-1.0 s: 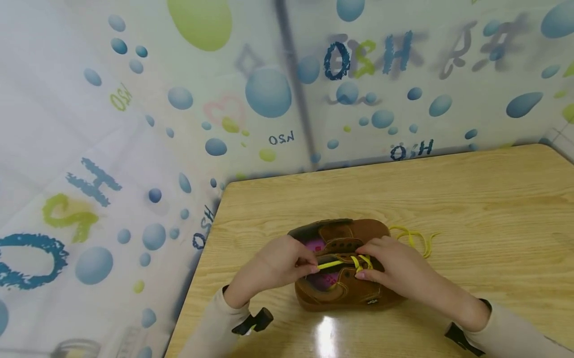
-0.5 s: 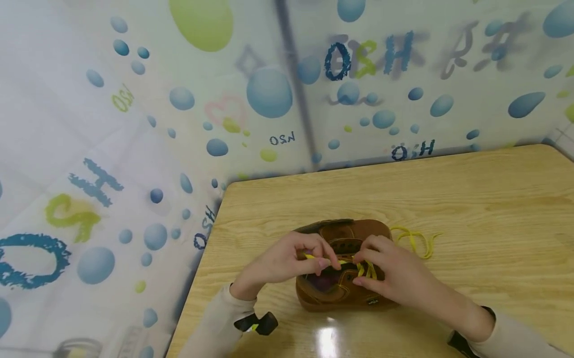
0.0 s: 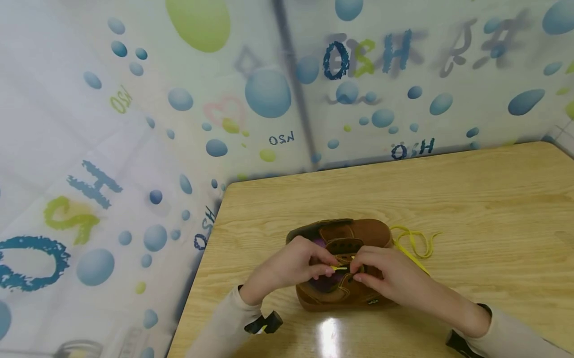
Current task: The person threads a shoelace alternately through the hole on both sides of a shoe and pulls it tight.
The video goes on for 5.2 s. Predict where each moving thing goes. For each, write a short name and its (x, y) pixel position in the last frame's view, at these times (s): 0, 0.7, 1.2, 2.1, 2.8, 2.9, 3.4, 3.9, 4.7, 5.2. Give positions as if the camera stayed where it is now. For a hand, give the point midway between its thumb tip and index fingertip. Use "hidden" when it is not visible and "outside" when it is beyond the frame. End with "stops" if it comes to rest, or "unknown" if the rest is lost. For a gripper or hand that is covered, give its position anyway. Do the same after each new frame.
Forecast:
yellow shoelace: (343, 266) (346, 271) (346, 270) (349, 271) (353, 261) (355, 266) (358, 270) (356, 258) (343, 262) (343, 260)
left hand: (332, 272) (336, 274) (336, 271) (344, 273) (354, 287) (346, 280) (330, 256) (328, 285) (324, 256) (336, 246)
right hand: (348, 278) (349, 278) (349, 278) (349, 276) (352, 275) (350, 275) (351, 272) (343, 261) (329, 267) (335, 251)

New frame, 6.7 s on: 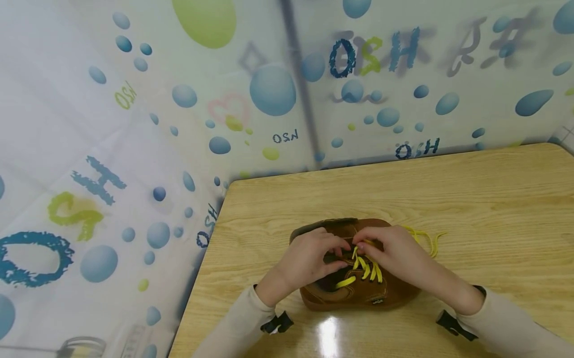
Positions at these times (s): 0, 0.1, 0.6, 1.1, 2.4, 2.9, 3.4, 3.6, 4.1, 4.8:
left hand: (344, 259) (344, 260) (344, 261) (342, 263) (344, 262) (324, 268) (330, 266) (328, 274) (323, 275) (331, 281)
right hand: (351, 247) (349, 248) (348, 249) (344, 256) (343, 254) (355, 257) (355, 262) stops

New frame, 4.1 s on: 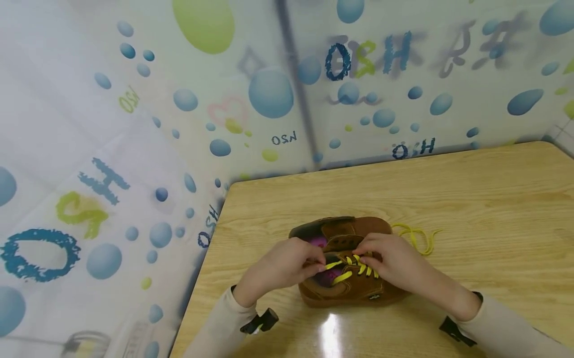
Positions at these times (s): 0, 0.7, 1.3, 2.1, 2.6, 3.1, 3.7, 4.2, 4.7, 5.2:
yellow shoelace: (414, 238) (414, 238) (414, 238) (414, 238) (414, 238) (414, 238) (401, 233) (396, 226) (390, 219) (373, 219)
left hand: (320, 271) (328, 276) (333, 282) (330, 268) (331, 275) (322, 251) (339, 239) (341, 239) (343, 237) (348, 225)
right hand: (352, 258) (352, 258) (352, 258) (352, 258) (352, 255) (393, 227) (402, 237) (391, 216) (385, 212) (371, 210)

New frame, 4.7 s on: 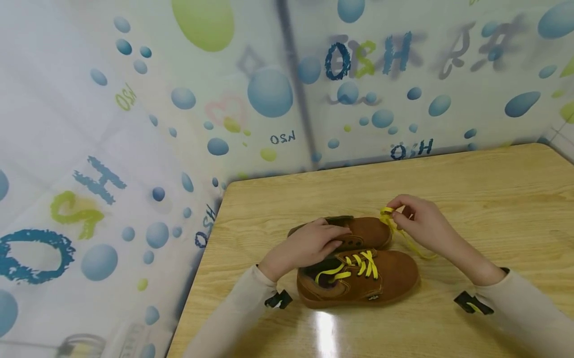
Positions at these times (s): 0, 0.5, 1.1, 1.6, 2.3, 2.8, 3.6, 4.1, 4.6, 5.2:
yellow shoelace: (391, 221) (375, 221) (366, 221) (376, 233) (380, 237) (378, 240) (373, 243) (368, 242) (367, 244) (356, 228)
left hand: (342, 238) (348, 226) (348, 214) (363, 233) (364, 241) (341, 225) (348, 236) (348, 234) (349, 237) (336, 203)
right hand: (385, 213) (371, 211) (366, 230) (359, 213) (346, 216) (357, 220) (365, 239) (360, 247) (357, 247) (356, 238)

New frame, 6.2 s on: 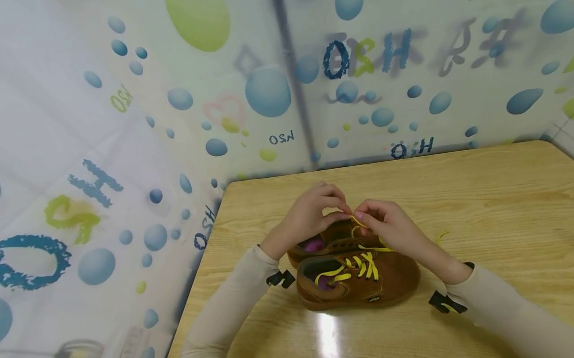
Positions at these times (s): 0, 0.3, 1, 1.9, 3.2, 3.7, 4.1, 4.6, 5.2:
yellow shoelace: (358, 228) (360, 231) (355, 232) (356, 232) (337, 198) (346, 223) (349, 222) (350, 222) (349, 217)
left hand: (343, 216) (344, 217) (337, 212) (338, 206) (278, 124) (336, 194) (330, 211) (340, 239) (339, 236)
right hand: (350, 218) (348, 221) (349, 224) (349, 219) (354, 213) (342, 201) (373, 171) (351, 241) (345, 247)

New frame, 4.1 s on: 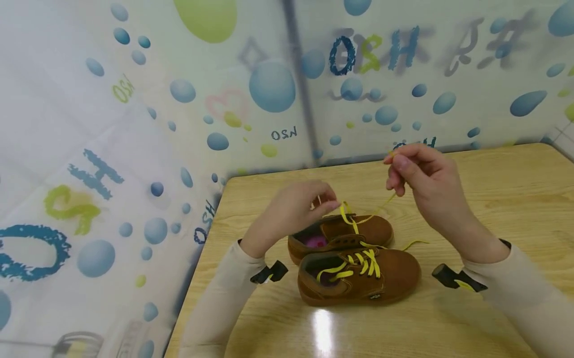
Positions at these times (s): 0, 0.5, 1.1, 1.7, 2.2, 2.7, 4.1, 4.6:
left hand: (335, 208) (343, 237) (342, 234) (308, 211) (289, 197) (300, 231) (305, 214) (299, 208)
right hand: (382, 169) (355, 239) (349, 245) (361, 223) (353, 229) (355, 237) (348, 229) (349, 229)

